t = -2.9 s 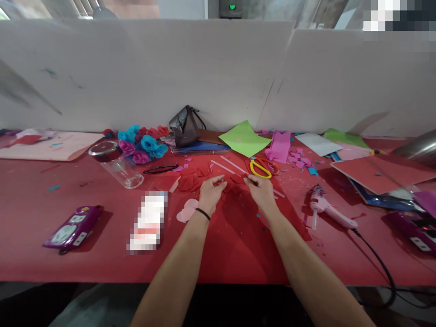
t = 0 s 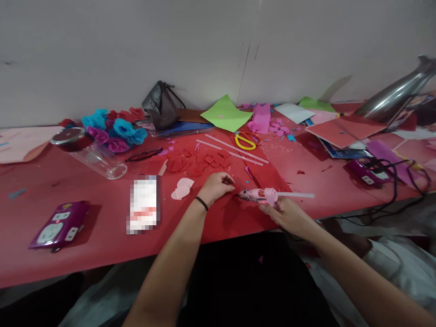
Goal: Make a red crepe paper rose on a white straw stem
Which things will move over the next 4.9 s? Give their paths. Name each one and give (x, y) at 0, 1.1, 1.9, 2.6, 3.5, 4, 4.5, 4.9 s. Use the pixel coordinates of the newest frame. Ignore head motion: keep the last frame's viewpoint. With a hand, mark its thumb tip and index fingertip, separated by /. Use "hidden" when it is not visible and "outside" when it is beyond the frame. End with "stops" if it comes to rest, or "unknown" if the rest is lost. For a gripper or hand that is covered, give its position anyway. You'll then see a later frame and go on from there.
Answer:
pink hot glue gun: (264, 196) (281, 211) hidden hidden (263, 210) (268, 210) (300, 161) (305, 159)
thin stem with rolled red paper core: (229, 183) (229, 182) (229, 183) (229, 184) (228, 183) (229, 182) (223, 173) (211, 143)
red crepe paper petal: (236, 192) (236, 192) (237, 194) (237, 193) (237, 193) (237, 191) (230, 176) (228, 153)
left hand: (234, 190)/(234, 186) (234, 189)/(233, 185) (234, 192)/(233, 186) (234, 192)/(233, 186) (234, 191)/(233, 186) (234, 191)/(233, 186) (232, 180)/(228, 174) (226, 164)/(223, 155)
right hand: (258, 204)/(253, 203) (288, 216)/(280, 209) unknown

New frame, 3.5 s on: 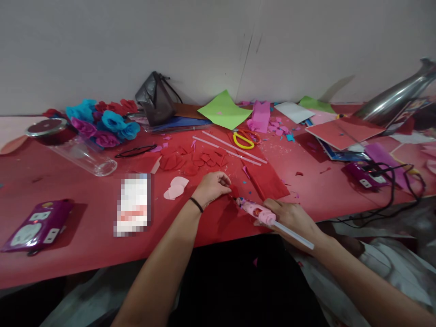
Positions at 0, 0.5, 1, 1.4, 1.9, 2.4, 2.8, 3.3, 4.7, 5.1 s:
pink hot glue gun: (260, 213) (265, 212) (299, 162) (305, 164) stops
thin stem with rolled red paper core: (225, 183) (225, 182) (219, 173) (207, 140) (202, 135) (210, 144) (215, 152) (217, 149) stops
red crepe paper petal: (234, 193) (233, 192) (227, 176) (226, 152) (282, 43) (238, 132) (222, 143) stops
left hand: (230, 192)/(229, 186) (230, 192)/(230, 186) (228, 180)/(224, 174) (223, 164)/(220, 154) (206, 140)/(209, 145) (214, 148)/(211, 152) (218, 149)/(215, 153) stops
right hand: (257, 218)/(268, 218) (269, 215)/(272, 217) (302, 169)/(300, 165) (228, 160)/(223, 158) (285, 48)/(276, 60) (234, 133)/(237, 134) (228, 137)/(229, 139) stops

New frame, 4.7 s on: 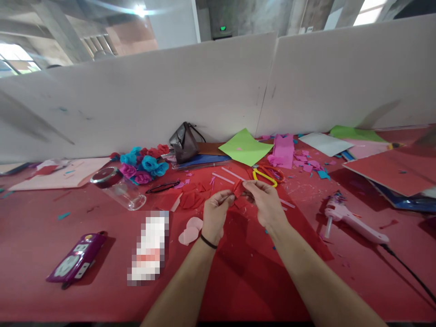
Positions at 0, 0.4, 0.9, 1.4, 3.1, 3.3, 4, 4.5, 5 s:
thin stem with rolled red paper core: (234, 191) (235, 190) (237, 192) (237, 193) (218, 187) (216, 185) (221, 191) stops
red crepe paper petal: (238, 188) (239, 187) (239, 191) (238, 193) (219, 190) (217, 187) (223, 195) stops
left hand: (237, 197)/(233, 193) (237, 196)/(232, 192) (241, 199)/(236, 196) (236, 197)/(236, 198) (223, 189)/(220, 192) (220, 189)/(217, 191) (222, 190)/(218, 189) (223, 191)/(220, 191) (225, 192)/(220, 193)
right hand: (242, 182)/(243, 185) (244, 184)/(244, 183) (239, 186)/(241, 186) (238, 190)/(240, 190) (293, 165)/(290, 168) unknown

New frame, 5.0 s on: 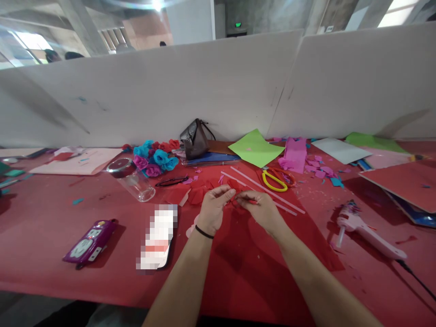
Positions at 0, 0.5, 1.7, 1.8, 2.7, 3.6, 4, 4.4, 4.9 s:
left hand: (237, 192)/(231, 192) (235, 192)/(232, 193) (240, 197)/(229, 198) (240, 197)/(229, 198) (238, 191)/(241, 190) (241, 199)/(231, 197) (238, 194)/(238, 192) stops

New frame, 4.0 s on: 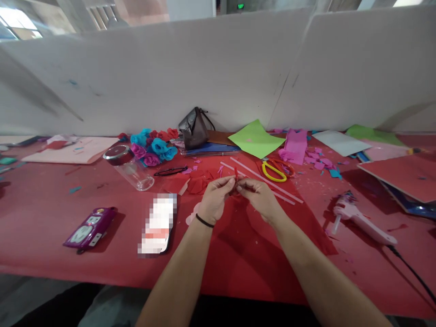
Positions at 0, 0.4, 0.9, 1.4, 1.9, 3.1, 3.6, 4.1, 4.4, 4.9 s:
thin stem with rolled red paper core: (236, 178) (235, 180) (235, 179) (234, 177) (225, 172) (231, 176) (226, 178) (212, 171) (227, 176) (230, 176)
red crepe paper petal: (236, 183) (236, 183) (236, 183) (235, 181) (225, 174) (232, 179) (227, 179) (213, 172) (228, 178) (231, 178)
left hand: (239, 181)/(239, 180) (239, 184)/(236, 180) (240, 184)/(235, 180) (240, 183)/(237, 181) (231, 177)/(226, 178) (236, 180)/(230, 180) (229, 178)/(223, 181) (220, 174)/(212, 177) (235, 182)/(228, 182) (233, 179)/(228, 181)
right hand: (235, 188)/(233, 191) (233, 189)/(231, 191) (233, 189)/(230, 190) (233, 187)/(229, 186) (254, 172)/(251, 174) (237, 184)/(237, 181) (233, 187)/(232, 188) (270, 171)/(272, 164) (230, 192)/(227, 192) (235, 191)/(230, 193)

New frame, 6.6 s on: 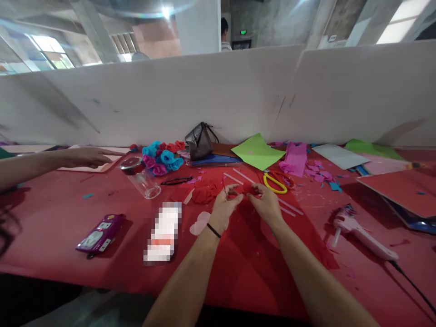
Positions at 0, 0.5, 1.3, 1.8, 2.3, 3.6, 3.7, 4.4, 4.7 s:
left hand: (244, 196)/(239, 187) (248, 194)/(242, 191) (244, 194)/(237, 193) (241, 192)/(235, 192) (245, 194)/(238, 191) (241, 194)/(237, 195) (242, 196)/(240, 196) (236, 196)/(235, 194) (238, 199)/(240, 197)
right hand: (248, 193)/(247, 190) (245, 195)/(243, 194) (243, 196)/(242, 196) (244, 196)/(242, 196) (243, 193)/(243, 189) (251, 187)/(250, 187) (244, 195)/(243, 191) (246, 197)/(242, 198) (248, 197)/(243, 197)

